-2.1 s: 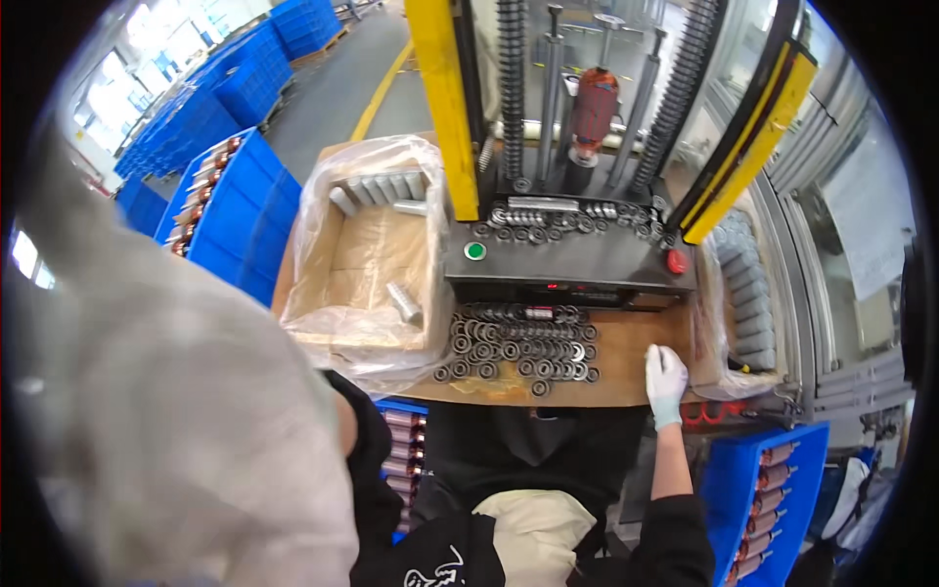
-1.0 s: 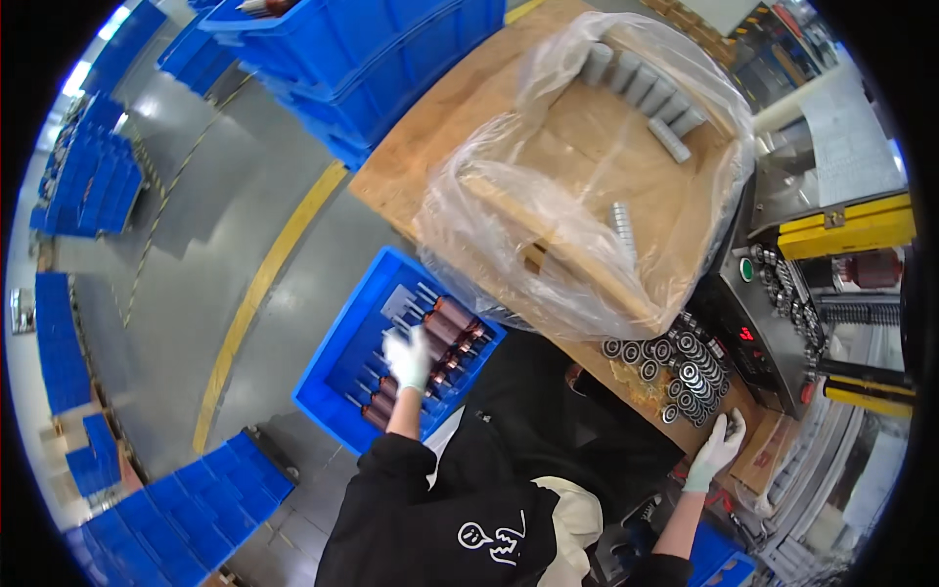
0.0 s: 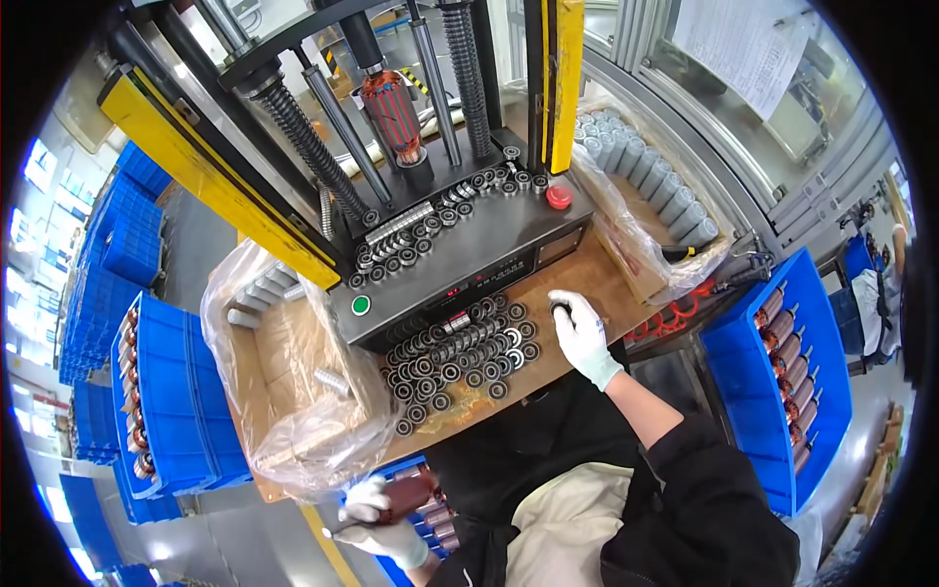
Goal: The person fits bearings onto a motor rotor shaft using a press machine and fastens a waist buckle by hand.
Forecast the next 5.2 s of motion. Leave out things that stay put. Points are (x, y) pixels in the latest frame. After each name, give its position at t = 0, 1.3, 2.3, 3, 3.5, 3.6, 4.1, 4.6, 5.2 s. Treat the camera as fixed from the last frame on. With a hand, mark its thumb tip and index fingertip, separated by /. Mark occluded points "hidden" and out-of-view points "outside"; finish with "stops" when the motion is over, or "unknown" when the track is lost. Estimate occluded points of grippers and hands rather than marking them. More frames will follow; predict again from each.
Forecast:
red motor rotor with steel shaft: (390, 113) (388, 104) (841, 343) (788, 421) (805, 422) stops
red motor rotor with steel shaft: (402, 496) (433, 405) (465, 395) (440, 393) (450, 393) (454, 391) (466, 379) (420, 332) (376, 107)
steel ball bearing: (562, 308) (411, 381) (393, 373) (364, 367) (438, 372) (448, 370) (468, 358) (333, 351) (336, 37)
small steel ball bearing: hidden hidden hidden hidden hidden (465, 206) (410, 152) (411, 145) hidden
left hand: (333, 539)/(371, 515) (425, 390)/(449, 379) (420, 370)/(439, 367) (394, 358)/(421, 360) (441, 370)/(463, 371) (456, 373)/(472, 372) (465, 364)/(482, 366) (341, 339)/(399, 320) (352, 46)/(368, 65)
right hand: (555, 310)/(555, 295) (394, 121)/(375, 94) (819, 318)/(833, 308) (805, 382)/(806, 381) (507, 264)/(496, 228) (476, 243)/(473, 211) (427, 164)/(427, 149) (534, 332)/(519, 322) (528, 324)/(521, 309)

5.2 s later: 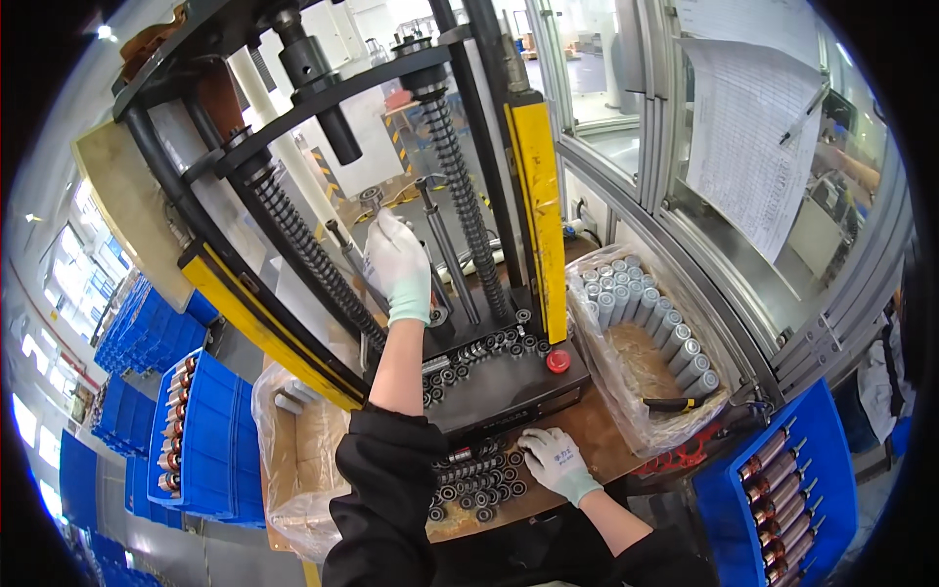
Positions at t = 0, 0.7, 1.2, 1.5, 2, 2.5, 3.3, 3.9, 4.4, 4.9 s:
red motor rotor with steel shaft: (403, 267) (420, 279) (420, 279) (420, 279) (420, 279) (420, 279) (420, 279) hidden hidden hidden
red motor rotor with steel shaft: hidden hidden outside outside outside (414, 522) (430, 514) (444, 508) (443, 507) (436, 506)
steel ball bearing: (522, 446) (546, 443) (546, 438) (546, 435) (546, 431) (513, 432) (446, 462) (375, 488) (372, 484) (366, 486)
left hand: (382, 211)/(400, 224) (423, 443)/(394, 420) (427, 559)/(427, 557) outside/(405, 586) (372, 583)/(388, 585) (353, 525)/(390, 517) (397, 498)/(424, 487) (396, 499)/(425, 489) (392, 493)/(422, 486) (386, 494)/(417, 487)
right hand: (527, 458)/(524, 444) (545, 447)/(541, 433) (573, 425)/(567, 408) (556, 432)/(550, 422) (549, 436)/(543, 426) (506, 445)/(512, 430) (410, 509)/(410, 480) outside outside outside

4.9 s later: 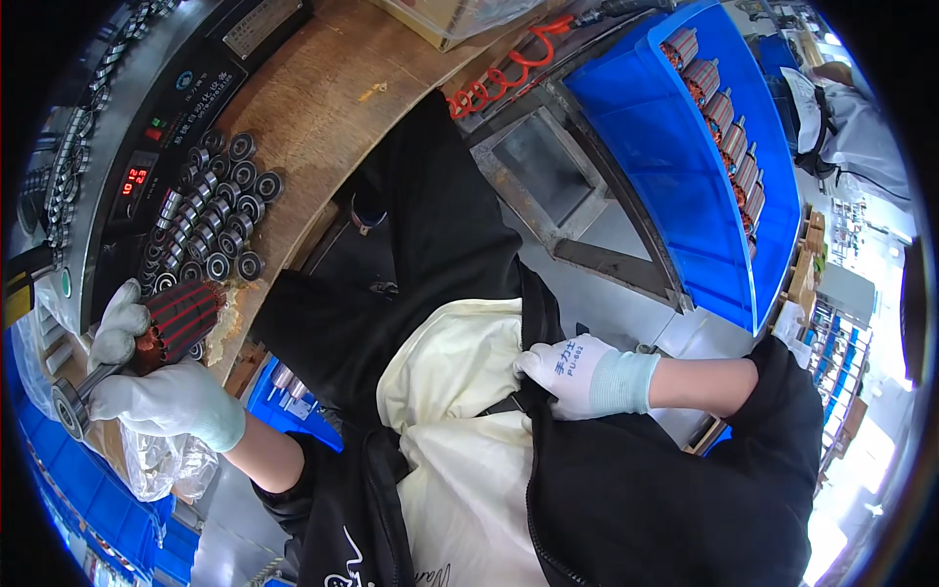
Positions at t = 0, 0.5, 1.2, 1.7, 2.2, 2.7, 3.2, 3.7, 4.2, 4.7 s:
steel ball bearing: (69, 411) (70, 415) (68, 415) (68, 422) (68, 424) (67, 422) (68, 424) stops
left hand: (88, 392)/(131, 323) (87, 406)/(128, 331) (84, 406)/(127, 328) (92, 419)/(126, 327) (93, 424)/(127, 327) (96, 423)/(126, 329) (98, 429)/(126, 328) (95, 429)/(130, 326) (90, 427)/(127, 322) (95, 419)/(131, 323)
right hand: (549, 400)/(528, 376) (550, 412)/(528, 380) (555, 401)/(541, 380) (560, 404)/(549, 382) (539, 395)/(537, 386) (541, 399)/(541, 389) (539, 398)/(542, 383) (563, 414)/(546, 382) (563, 415)/(551, 379) (554, 412)/(539, 390)

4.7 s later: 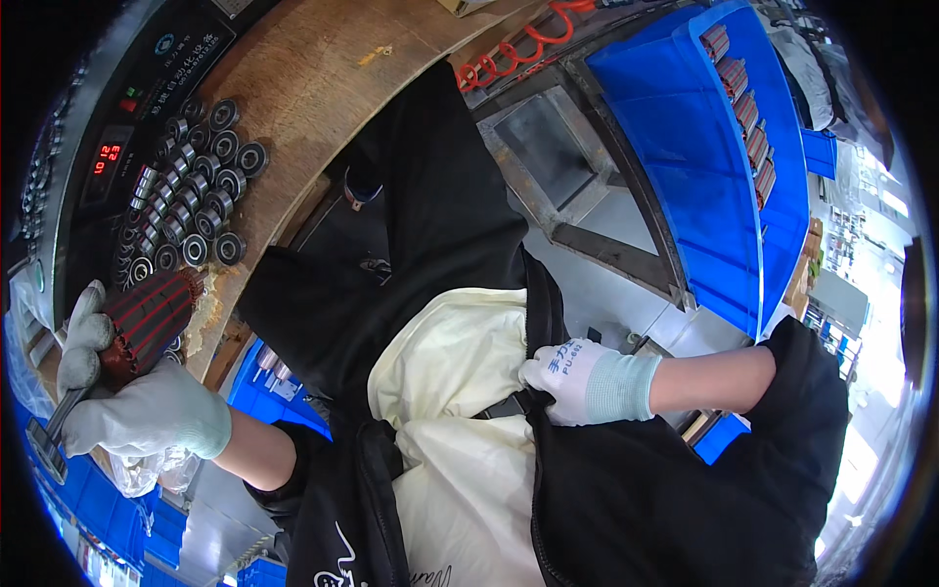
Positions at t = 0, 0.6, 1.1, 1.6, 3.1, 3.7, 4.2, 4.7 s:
red motor rotor with steel shaft: (147, 323) (145, 324) (145, 325) (143, 322) (143, 324) (144, 326) (144, 303) (148, 309)
steel ball bearing: hidden hidden (46, 454) hidden hidden hidden (47, 412) (130, 279)
left hand: (68, 440)/(101, 319) (73, 446)/(100, 320) (77, 450)/(100, 323) (70, 439)/(100, 321) (69, 444)/(99, 322) (66, 445)/(96, 326) (61, 384)/(109, 311) (112, 297)/(164, 259)
right hand: (553, 409)/(538, 384) (561, 411)/(540, 382) (565, 406)/(551, 377) (567, 401)/(546, 374) (561, 402)/(545, 373) (565, 401)/(554, 378) (568, 407)/(561, 371) (563, 360)/(536, 333)

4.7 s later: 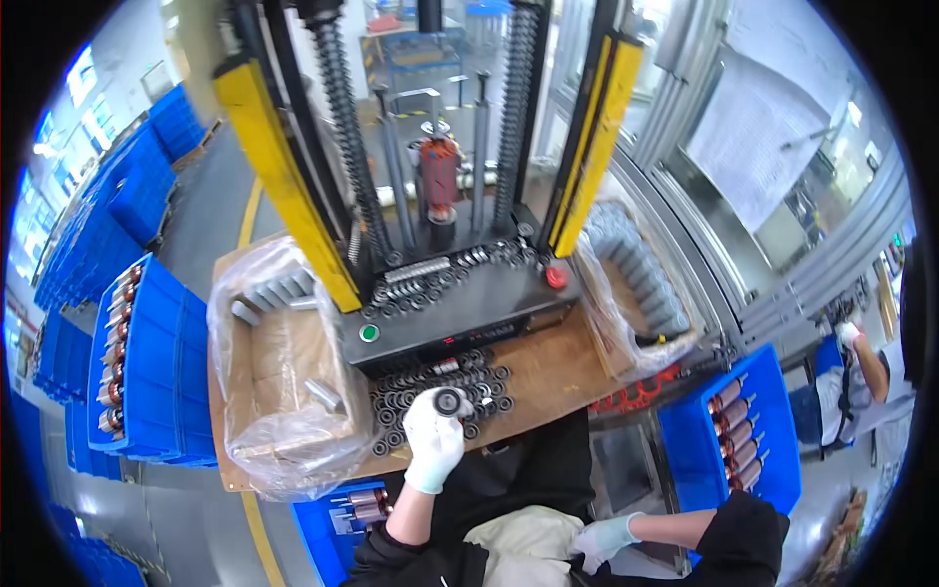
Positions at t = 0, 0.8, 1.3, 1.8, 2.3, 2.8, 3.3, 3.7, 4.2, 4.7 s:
red motor rotor with steel shaft: (445, 418) (438, 412) (440, 417) (424, 414) (427, 412) (425, 411) (428, 412) (433, 410) (437, 413) (441, 413)
steel ball bearing: (448, 401) (439, 394) (378, 388) (357, 375) (367, 369) (365, 366) (371, 370) (380, 367) (387, 369) (394, 371)
left hand: (449, 401)/(458, 407) (440, 395)/(458, 401) (397, 398)/(418, 395) (374, 388)/(398, 387) (384, 382)/(405, 382) (379, 377)/(404, 383) (384, 382)/(405, 385) (400, 383)/(408, 380) (410, 384)/(412, 381) (418, 387)/(415, 384)
right hand: (587, 572)/(575, 558) (588, 565)/(572, 559) (574, 578)/(571, 564) (591, 580)/(582, 565) (593, 583)/(597, 578) outside (631, 585)/(635, 585) (633, 576)/outside (630, 567)/(628, 566) (590, 576)/(589, 567)

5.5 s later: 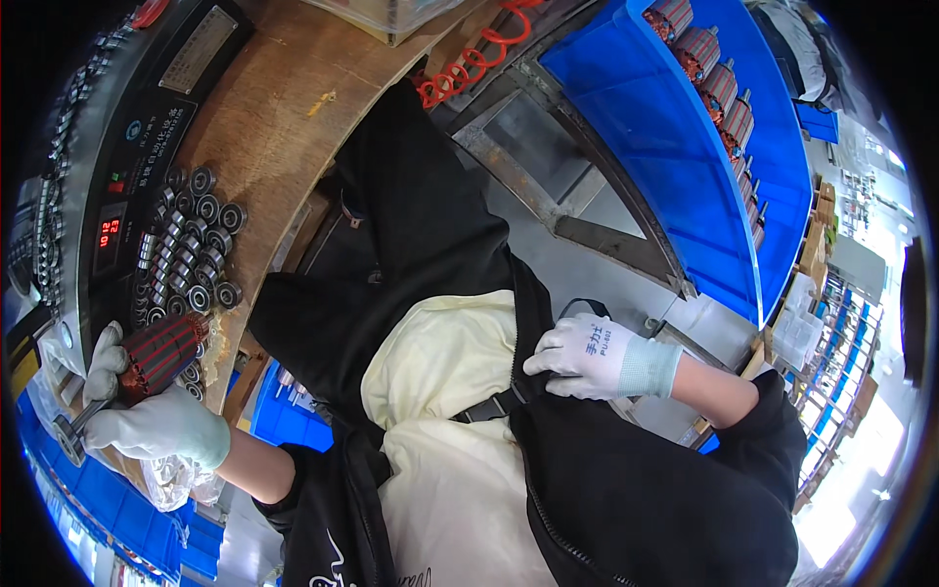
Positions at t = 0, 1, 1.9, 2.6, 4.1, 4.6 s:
steel ball bearing: (68, 440) (69, 440) (74, 458) stops
left hand: (82, 423)/(115, 358) (87, 436)/(119, 354) (97, 454)/(117, 366) (95, 427)/(117, 363) (91, 453)/(116, 361) (93, 444)/(119, 363)
right hand: (550, 386)/(539, 371) (549, 401)/(537, 374) (545, 405)/(515, 385) (516, 410)/(510, 387) (528, 407)/(510, 377) (515, 410)/(499, 382)

